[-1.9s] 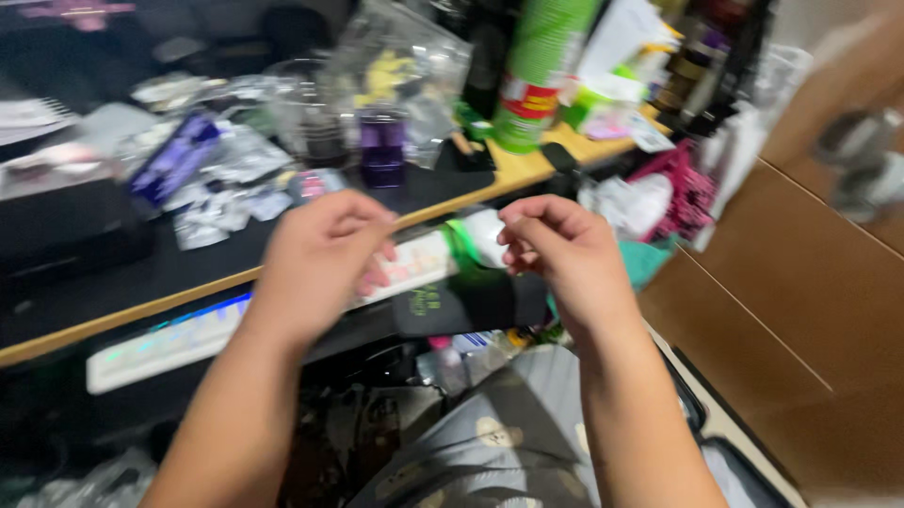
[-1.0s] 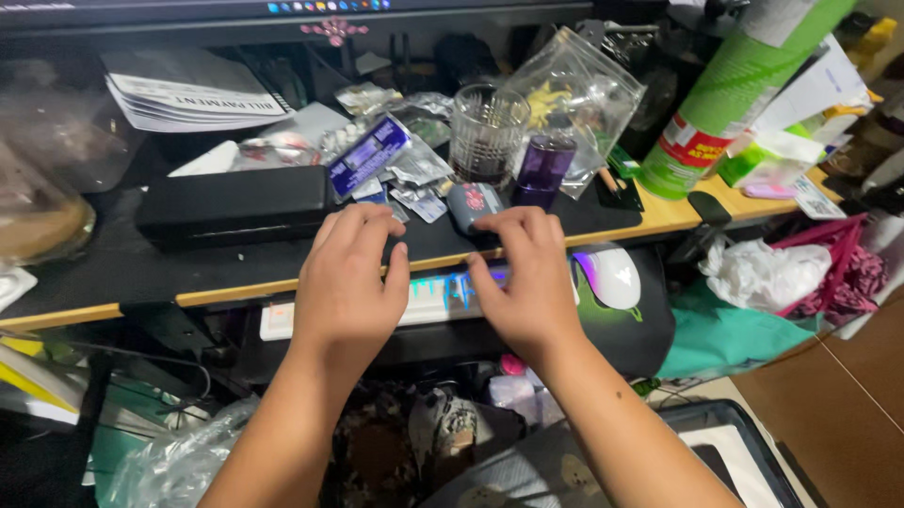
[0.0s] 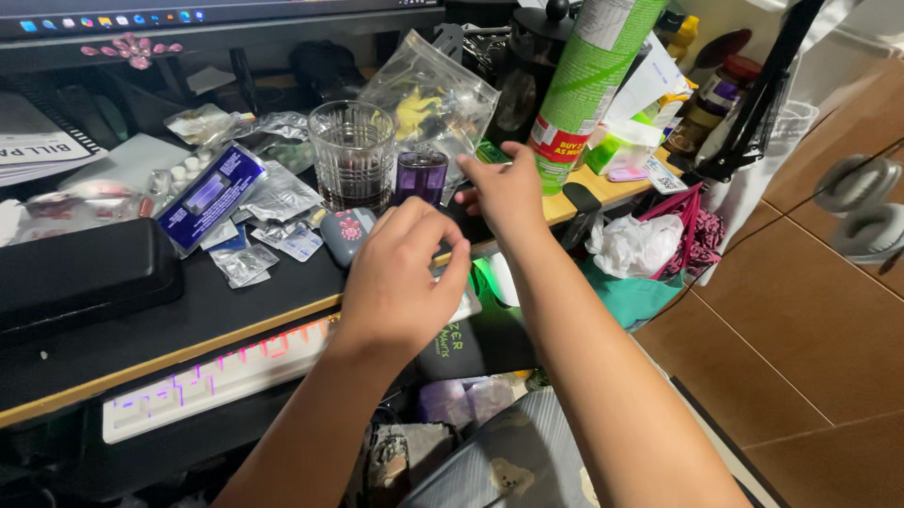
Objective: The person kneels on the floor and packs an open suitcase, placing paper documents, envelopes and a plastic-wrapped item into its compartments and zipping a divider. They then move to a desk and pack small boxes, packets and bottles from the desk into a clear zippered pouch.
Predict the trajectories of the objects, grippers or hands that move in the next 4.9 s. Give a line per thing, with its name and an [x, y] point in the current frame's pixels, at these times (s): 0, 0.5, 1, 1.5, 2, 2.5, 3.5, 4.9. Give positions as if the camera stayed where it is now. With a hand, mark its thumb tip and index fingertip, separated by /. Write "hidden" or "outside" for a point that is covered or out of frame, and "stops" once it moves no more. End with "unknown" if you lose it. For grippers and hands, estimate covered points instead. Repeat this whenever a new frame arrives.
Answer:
clear zippered pouch: [431, 106] [520, 88] [573, 230] [539, 307] [480, 403] [306, 386] [213, 357] [200, 369]
purple packet: [210, 198] [210, 198] [210, 198] [210, 198] [210, 198] [210, 198] [217, 190] [278, 366]
left hand: [462, 247]/[450, 244] [455, 270]/[446, 264] [440, 276]/[402, 241] [496, 386]/[422, 303] [459, 494]/[421, 383] [220, 414]/[232, 386] [117, 390]/[121, 354] [144, 382]/[128, 344]
right hand: [462, 160]/[499, 149] [551, 163]/[569, 152] [616, 302]/[620, 287] [601, 352]/[595, 328] [552, 456]/[546, 328] [402, 357]/[401, 335] [232, 157]/[245, 139] [238, 318]/[204, 302]

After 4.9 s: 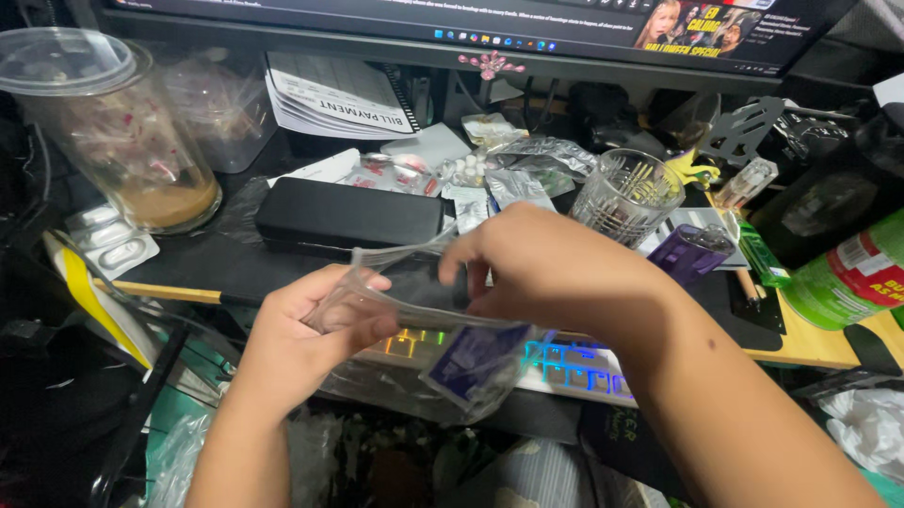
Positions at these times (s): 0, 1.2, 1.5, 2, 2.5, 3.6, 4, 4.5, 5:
clear zippered pouch: [421, 336] [342, 280] [341, 279] [354, 287] [350, 300] [360, 295] stops
purple packet: [473, 364] [326, 327] [331, 328] [350, 330] [354, 348] [348, 349] [354, 354] hidden hidden
large blue and silver foil strip: [518, 190] [512, 191] [510, 191] [420, 220] [347, 306] [344, 332] [349, 335] [345, 329] [342, 331]
blister pack of red pills: hidden hidden hidden hidden hidden [463, 241] [410, 329] [381, 371] [374, 375]
left hand: [385, 326]/[384, 289] [230, 303]/[266, 297] [232, 307]/[266, 294] [256, 313]/[285, 295] [265, 321]/[289, 299] [250, 322]/[293, 300] [254, 320]/[296, 300] [247, 321]/[293, 301] [244, 323]/[294, 300]
right hand: [482, 315]/[458, 286] [482, 225]/[478, 198] [514, 218]/[526, 206] [469, 232]/[468, 204] [395, 309]/[395, 301] [476, 240]/[466, 221] [447, 320]/[410, 322] [423, 283]/[395, 280] [475, 244]/[488, 210]

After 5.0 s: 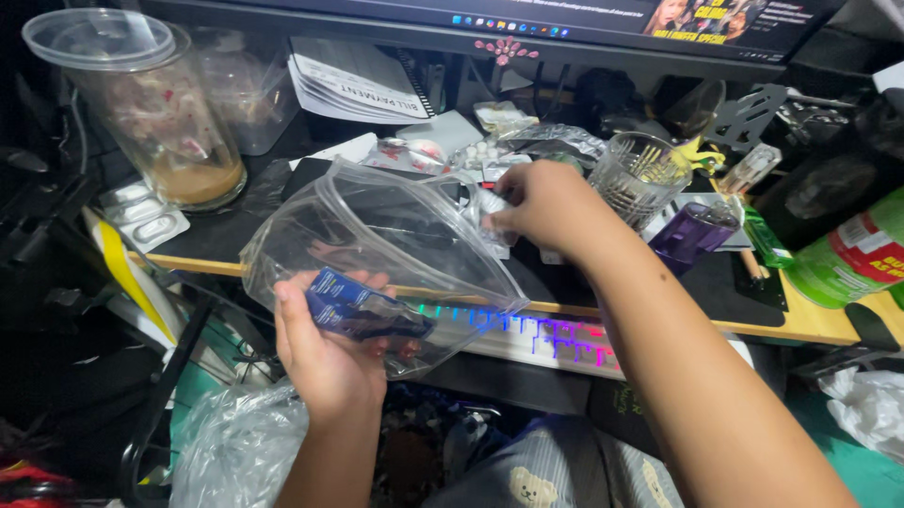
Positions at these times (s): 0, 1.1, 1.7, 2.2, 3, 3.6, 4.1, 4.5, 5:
clear zippered pouch: [379, 268] [383, 268] [384, 268] [382, 266] [377, 268] [365, 267] [358, 255] [361, 257] [361, 264]
large blue and silver foil strip: [363, 306] [368, 305] [368, 306] [366, 304] [363, 305] [345, 304] [343, 301] [344, 299] [351, 300]
red and white sachet: hidden [503, 166] [522, 134] [426, 197] [379, 257] [396, 307] [396, 301] [396, 298] [405, 304]
blister pack of white pills: [477, 154] [477, 154] hidden hidden hidden hidden [477, 162] [502, 105] [360, 268]
left hand: [275, 293]/[319, 275] [280, 289]/[321, 276] [281, 288]/[324, 277] [280, 287]/[316, 276] [279, 286]/[318, 269] [251, 293]/[308, 267] [239, 288]/[296, 270] [241, 289]/[304, 270] [246, 291]/[305, 276]
right hand: [490, 224]/[502, 193] [509, 181]/[505, 173] [568, 114]/[570, 110] [480, 206]/[468, 174] [441, 266]/[437, 259] [451, 221]/[444, 230] [515, 209]/[480, 171] [526, 116]/[521, 105] [373, 268]/[386, 267]

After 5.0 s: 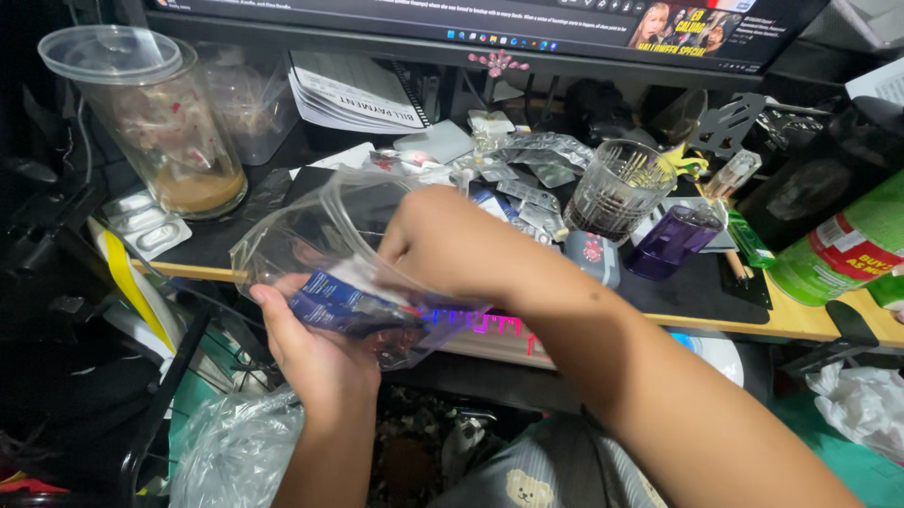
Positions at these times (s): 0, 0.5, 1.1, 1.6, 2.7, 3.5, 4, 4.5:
clear zippered pouch: [360, 271] [352, 249] [355, 253] [369, 258] [358, 247] [367, 245] [400, 252] [370, 244]
large blue and silver foil strip: [350, 306] [331, 296] [337, 296] [345, 304] [347, 292] [358, 287] [397, 295] [358, 284]
blister pack of red pills: [391, 340] [382, 334] [385, 332] [400, 342] [391, 332] [399, 333] [434, 339] [403, 332]
red and white sachet: [404, 309] [400, 305] [394, 300] [406, 308] [407, 297] [416, 297] stops
small white sachet: hidden [492, 146] [430, 133] [326, 276] [319, 314] [330, 311] [369, 313] [326, 309]
silver foil packet: [479, 216] [479, 216] [479, 216] hidden [480, 218] [502, 164] [360, 228] [279, 254]
left hand: [249, 299]/[306, 283] [233, 287]/[285, 266] [240, 288]/[288, 274] [253, 285]/[303, 261] [245, 282]/[281, 259] [261, 274]/[299, 269] [301, 272]/[346, 254] [258, 277]/[316, 245]
right hand: [374, 274]/[386, 274] [499, 148]/[491, 130] [463, 168]/[460, 163] [367, 282]/[353, 279] [490, 237]/[476, 208] [506, 148]/[513, 143] [387, 215]/[376, 198] [501, 159]/[497, 149]

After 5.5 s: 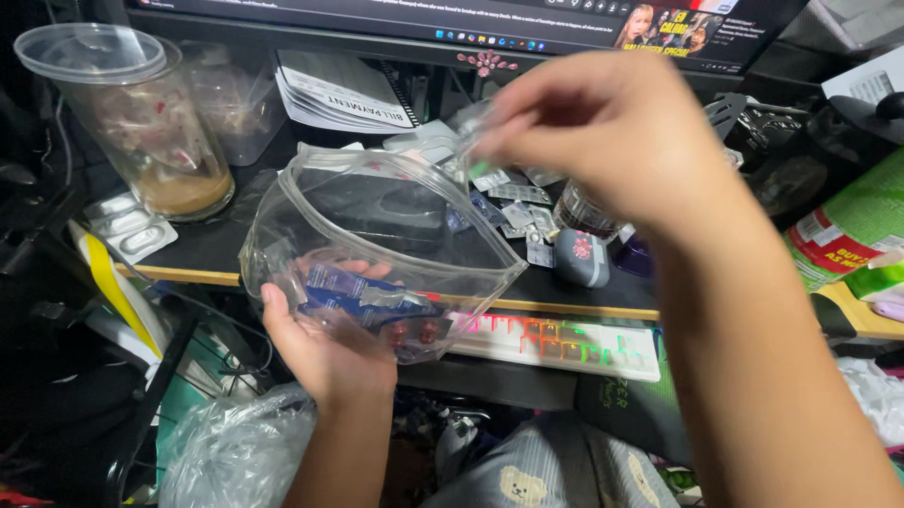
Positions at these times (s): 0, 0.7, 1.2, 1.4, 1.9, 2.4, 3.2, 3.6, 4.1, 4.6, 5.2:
large blue and silver foil strip: [363, 295] [362, 297] [363, 299] [361, 298] [394, 303] [366, 298] [368, 302] [376, 300] [376, 301] [365, 303] [363, 301]
small silver blister strip: [473, 137] [379, 279] [384, 283] [381, 282] [411, 282] [387, 280] [392, 279] hidden hidden hidden hidden
small dark blue packet: [473, 213] [478, 203] [514, 123] [421, 210] [350, 278] [320, 279] stops
silver blister pieces with white tablet: [518, 216] [518, 216] [518, 216] [518, 216] [518, 216] [518, 216] [519, 131] [429, 249] [417, 228] [413, 267] [412, 273]
left hand: [265, 293]/[317, 254] [260, 294]/[329, 264] [270, 296]/[331, 265] [274, 297]/[325, 265] [296, 292]/[336, 247] [268, 295]/[326, 256] [271, 297]/[333, 259] stops
right hand: [504, 152]/[499, 131] [472, 219]/[490, 197] [512, 160]/[518, 145] [441, 231]/[440, 188] [378, 245]/[368, 231] [543, 214]/[535, 186] [519, 142]/[507, 113] [427, 218]/[436, 233] [418, 221]/[416, 214] [546, 254]/[534, 215] [543, 294]/[511, 216]

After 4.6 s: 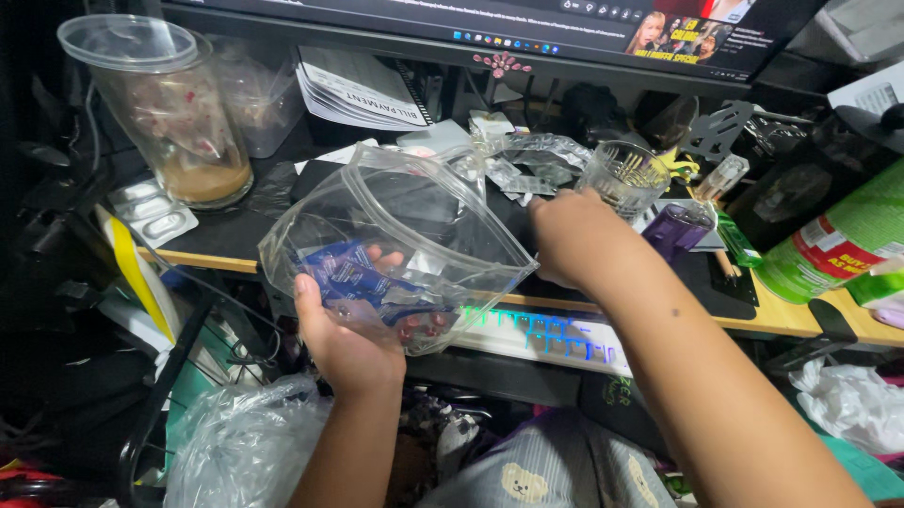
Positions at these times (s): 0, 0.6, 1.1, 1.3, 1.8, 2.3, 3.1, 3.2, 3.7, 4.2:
small silver blister piece: hidden [541, 261] [535, 236] [534, 235] [449, 271] hidden hidden hidden hidden hidden
small silver blister piece: [557, 223] [557, 223] [557, 223] [557, 223] [557, 223] [502, 222] [414, 220] [399, 267] [398, 274] hidden
narrow silver blister strip: [528, 185] [528, 185] [528, 185] [528, 185] [528, 185] [528, 185] [526, 189] [525, 189] [524, 190] [410, 227]
right hand: [555, 254]/[544, 216] [551, 292]/[521, 216] [553, 259]/[526, 229] [532, 244]/[528, 219] [486, 176]/[481, 169] [538, 239]/[550, 230] [448, 203]/[435, 179] [459, 183]/[452, 165] [539, 222]/[537, 217] [470, 175]/[467, 159]

